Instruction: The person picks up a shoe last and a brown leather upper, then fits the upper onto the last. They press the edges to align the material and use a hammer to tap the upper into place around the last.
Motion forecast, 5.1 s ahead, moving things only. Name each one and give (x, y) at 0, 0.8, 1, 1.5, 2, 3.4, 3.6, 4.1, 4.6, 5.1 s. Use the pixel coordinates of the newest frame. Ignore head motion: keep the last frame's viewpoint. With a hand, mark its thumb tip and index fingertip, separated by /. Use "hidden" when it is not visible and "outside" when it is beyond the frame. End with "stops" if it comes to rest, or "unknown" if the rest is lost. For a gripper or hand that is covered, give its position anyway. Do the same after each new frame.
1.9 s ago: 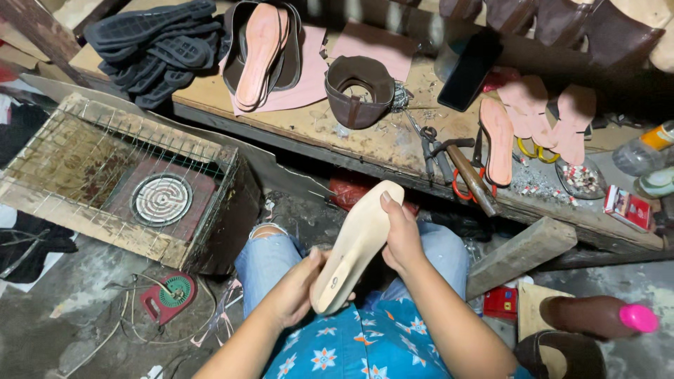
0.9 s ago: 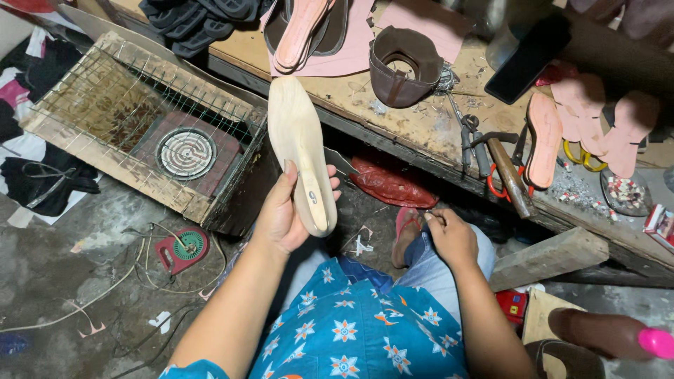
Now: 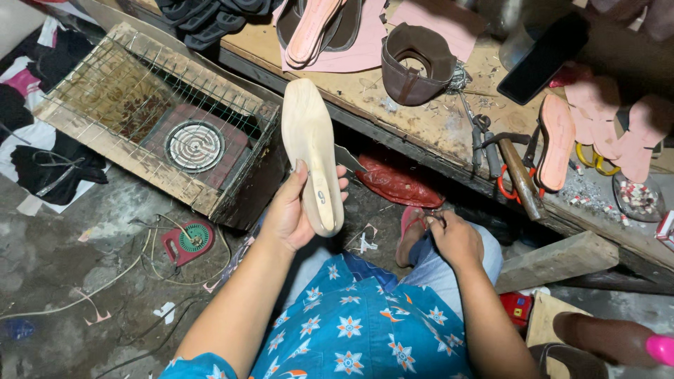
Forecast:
cream shoe last: (313, 153) (355, 186) (385, 206) (367, 230) (381, 223) (382, 233) (382, 234) (382, 236) (381, 234) hidden
brown leather insole with pink underside: (556, 141) (556, 141) (556, 141) (556, 141) (558, 134) (577, 142) (581, 141) (580, 145) (612, 132) (372, 157)
left hand: (297, 163)/(331, 161) (352, 217)/(351, 172) (349, 219)/(365, 184) (335, 246)/(344, 212) (347, 235)/(355, 204) (351, 254)/(351, 221) (350, 255)/(351, 221) (350, 254)/(349, 222) (350, 246)/(346, 215) (406, 223)/(381, 173)
right hand: (430, 220)/(437, 218) (430, 199)/(424, 201) (451, 191)/(431, 190) (408, 227)/(414, 215) (542, 160)/(582, 153) (556, 174)/(597, 179) (561, 169)/(573, 173) (586, 169)/(571, 167) (604, 175)/(604, 172) (411, 238)/(418, 217)

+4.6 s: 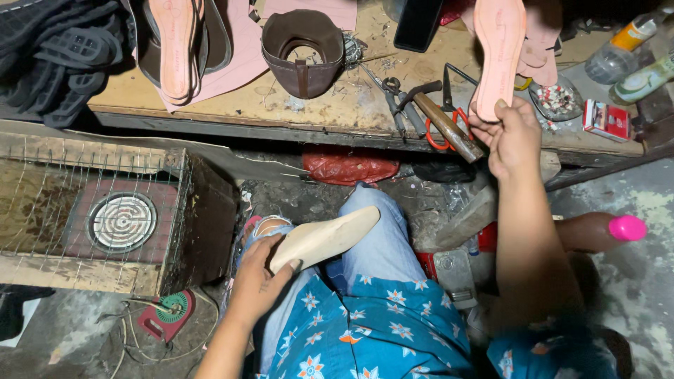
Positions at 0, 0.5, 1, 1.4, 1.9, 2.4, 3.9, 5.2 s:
cream shoe last: (321, 239) hidden hidden hidden hidden (303, 264) stops
brown leather insole with pink underside: (498, 53) (278, 171) (272, 198) (267, 201) (270, 203) (245, 210) (262, 249) (265, 283)
pink insole: hidden (289, 161) (282, 189) (297, 176) (299, 174) (409, 116) (442, 100) (442, 100)
wooden-handled hammer: (444, 124) (444, 124) (444, 124) (444, 124) (444, 124) (444, 124) (378, 231) (344, 221)
left hand: (295, 264)/(280, 235) (329, 225)/(290, 184) (312, 238)/(278, 198) (314, 243)/(290, 201) (311, 244)/(301, 212) (282, 250)/(271, 222) (266, 250)/(270, 242) (220, 236)/(240, 224)
right hand: (499, 100)/(498, 96) (343, 236)/(339, 215) (339, 251)/(337, 219) (348, 236)/(339, 221) (350, 231)/(340, 219) (440, 165)/(431, 161) (381, 244)/(373, 216) (352, 245)/(348, 209)

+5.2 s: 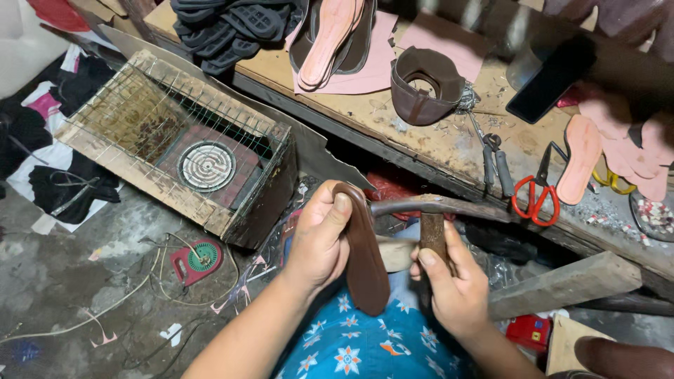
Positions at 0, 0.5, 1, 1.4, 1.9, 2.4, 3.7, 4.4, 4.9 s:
brown leather insole with pink underside: (363, 251) (270, 141) (329, 168) (348, 142) (363, 180) (359, 245) (334, 107) (317, 170) (342, 179)
wooden-handled hammer: (433, 232) (448, 252) (455, 266) (446, 256) (446, 253) (481, 259) (508, 245) (462, 256) (467, 259)
left hand: (346, 197)/(359, 195) (322, 174)/(326, 169) (349, 200)/(364, 197) (363, 219)/(373, 203) (384, 232)/(393, 224) (340, 201)/(352, 195) (279, 157)/(258, 144) (366, 223)/(375, 210) (381, 247)/(392, 238)
right hand: (428, 258)/(436, 225) (436, 258)/(426, 257) (443, 270)/(428, 263) (442, 264)/(428, 252) (413, 267)/(427, 248) (488, 271)/(473, 249) (501, 255)/(491, 250) (462, 260)/(451, 262) (462, 259)/(455, 245)

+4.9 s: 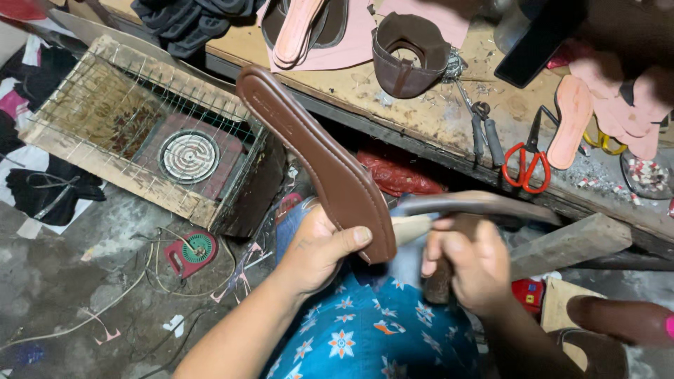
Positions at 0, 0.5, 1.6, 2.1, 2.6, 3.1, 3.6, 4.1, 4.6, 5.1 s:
brown leather insole with pink underside: (321, 163) (329, 168) (397, 210) (386, 233) (388, 232) (389, 174) (410, 149) (396, 134) (387, 142) (393, 145)
wooden-handled hammer: (455, 237) (492, 164) (522, 153) stops
left hand: (367, 231)/(379, 220) (362, 235)/(367, 216) (389, 235)/(381, 201) (366, 200)/(369, 169) (380, 231)/(369, 170) (312, 167)/(302, 150) (374, 212)/(383, 204) (368, 209)/(371, 194) (367, 215)/(372, 206) (369, 219)/(372, 208)
right hand: (451, 236)/(444, 222) (480, 178)/(476, 168) (405, 205)/(399, 178) (396, 233)/(389, 187) (395, 228)/(389, 185) (452, 178)/(418, 159) (413, 177)/(394, 172) (389, 189)/(376, 171) (392, 195)/(384, 180) (388, 215)/(386, 196)

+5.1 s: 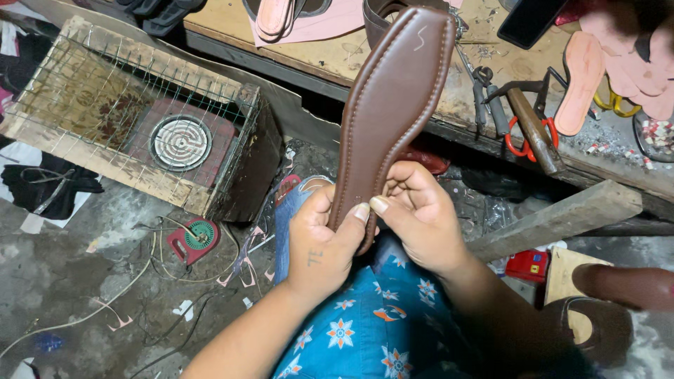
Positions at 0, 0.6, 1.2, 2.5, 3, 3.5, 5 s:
brown leather insole with pink underside: (388, 126) (380, 130) (349, 112) (345, 125) (347, 127) (372, 132) (378, 136)
left hand: (364, 208)/(367, 196) (363, 206)/(365, 199) (348, 195)/(343, 184) (349, 206)/(342, 197) (348, 206)/(343, 199) (359, 212)/(361, 194) (351, 199)/(359, 198)

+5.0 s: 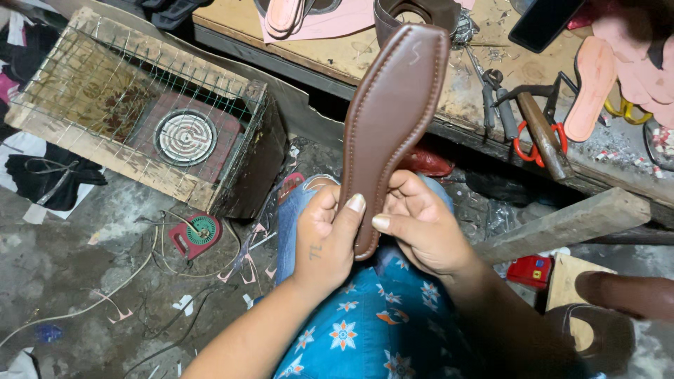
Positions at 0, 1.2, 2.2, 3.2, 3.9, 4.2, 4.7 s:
brown leather insole with pink underside: (388, 137) (386, 151) (384, 150) (377, 146) (395, 162) (395, 161) (419, 165)
left hand: (358, 199)/(366, 199) (365, 205)/(373, 205) (362, 203)/(370, 202) (355, 202)/(357, 203) (366, 211)/(370, 209) (367, 212)/(372, 209) (362, 246)/(358, 199)
right hand: (382, 220)/(375, 189) (389, 194)/(379, 200) (402, 189)/(379, 198) (382, 222)/(379, 193) (397, 204)/(400, 188) (392, 206)/(394, 194) (440, 178)/(442, 159)

